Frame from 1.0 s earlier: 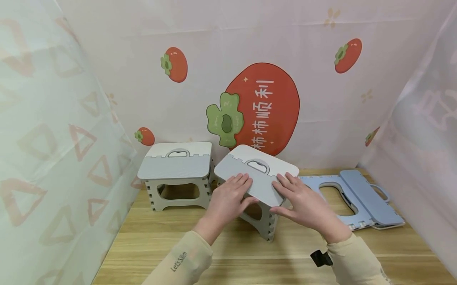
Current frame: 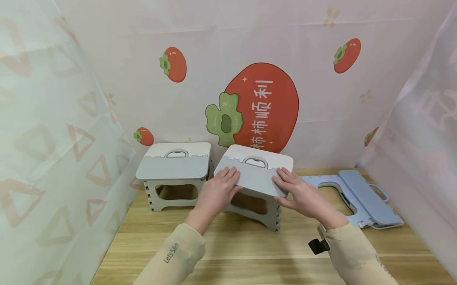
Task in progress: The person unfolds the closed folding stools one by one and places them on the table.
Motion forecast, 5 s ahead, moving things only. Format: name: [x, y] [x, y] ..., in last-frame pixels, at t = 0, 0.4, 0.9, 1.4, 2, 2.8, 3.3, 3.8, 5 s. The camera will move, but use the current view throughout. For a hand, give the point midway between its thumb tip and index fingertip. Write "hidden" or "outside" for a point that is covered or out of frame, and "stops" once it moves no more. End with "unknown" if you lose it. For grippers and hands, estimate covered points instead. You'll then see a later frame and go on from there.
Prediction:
gray and white folding stool: [253, 180] [252, 177] [251, 174] [250, 173] stops
left hand: [237, 181] [236, 180] [235, 177] [235, 176] [232, 176] [230, 174] [232, 173] [235, 176] [251, 201]
right hand: [272, 189] [273, 184] [272, 179] [272, 176] [271, 174] [269, 171] [269, 171] [280, 172] [328, 209]

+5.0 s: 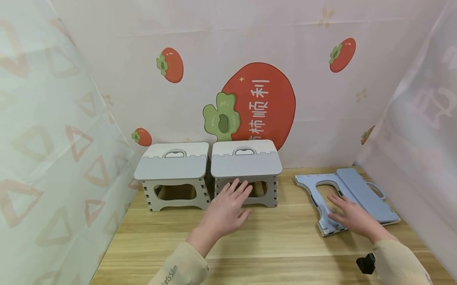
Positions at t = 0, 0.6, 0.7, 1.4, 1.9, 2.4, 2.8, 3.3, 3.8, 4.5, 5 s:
blue and white folding stool: [353, 198] [352, 198] [353, 198] [351, 203] [349, 208] [347, 213] [346, 215] [345, 215] stops
left hand: [248, 200] [256, 213] [256, 214] [263, 227] [269, 236] [282, 241] [289, 243] [306, 249] [318, 250] [318, 258] [314, 256]
right hand: [325, 207] [334, 219] [334, 220] [331, 226] [331, 232] [329, 237] [326, 240] [334, 233] [357, 221] [365, 217] [367, 219]

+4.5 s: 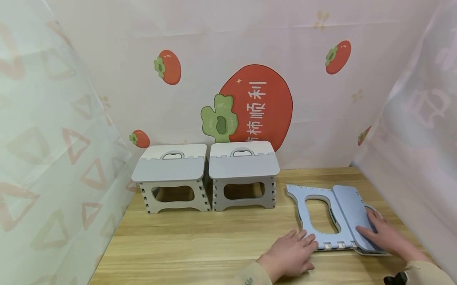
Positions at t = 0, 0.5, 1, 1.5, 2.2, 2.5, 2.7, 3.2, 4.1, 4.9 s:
blue and white folding stool: [341, 217] [339, 217] [336, 217] [335, 218] [335, 219] [336, 218] [336, 216] [335, 212] [330, 205] [326, 201]
left hand: [316, 258] [311, 257] [306, 254] [302, 252] [302, 249] [302, 246] [302, 244] [302, 241] [300, 239] [298, 238]
right hand: [361, 217] [364, 218] [369, 219] [370, 219] [372, 224] [372, 221] [378, 216] [379, 208] [371, 191] [365, 183]

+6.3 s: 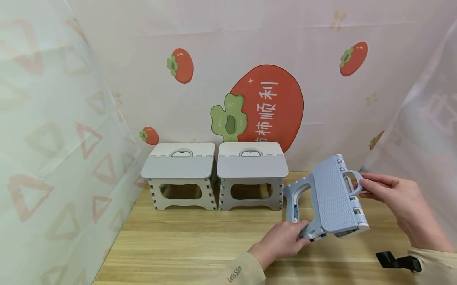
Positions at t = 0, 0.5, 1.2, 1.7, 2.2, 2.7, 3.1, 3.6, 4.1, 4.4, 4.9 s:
blue and white folding stool: [326, 199] [320, 198] [315, 197] [309, 196] [307, 195] [303, 196] [300, 196] [298, 196] stops
left hand: [308, 237] [304, 234] [301, 232] [298, 232] [295, 229] [294, 229] [293, 228] [291, 228] stops
right hand: [357, 180] [351, 175] [342, 174] [335, 178] [332, 188] [319, 209] [309, 220] [302, 225] [297, 225] stops

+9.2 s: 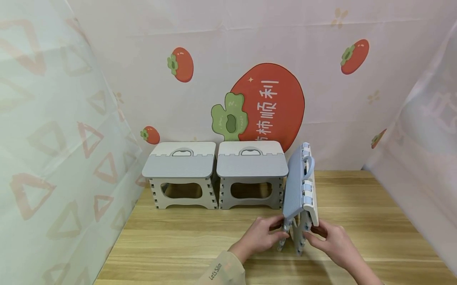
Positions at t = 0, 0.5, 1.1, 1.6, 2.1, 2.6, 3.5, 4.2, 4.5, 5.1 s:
right hand: [301, 228] [303, 229] [305, 229] [307, 229] [309, 229] [310, 229] [313, 229] [316, 229] [317, 231] [319, 232]

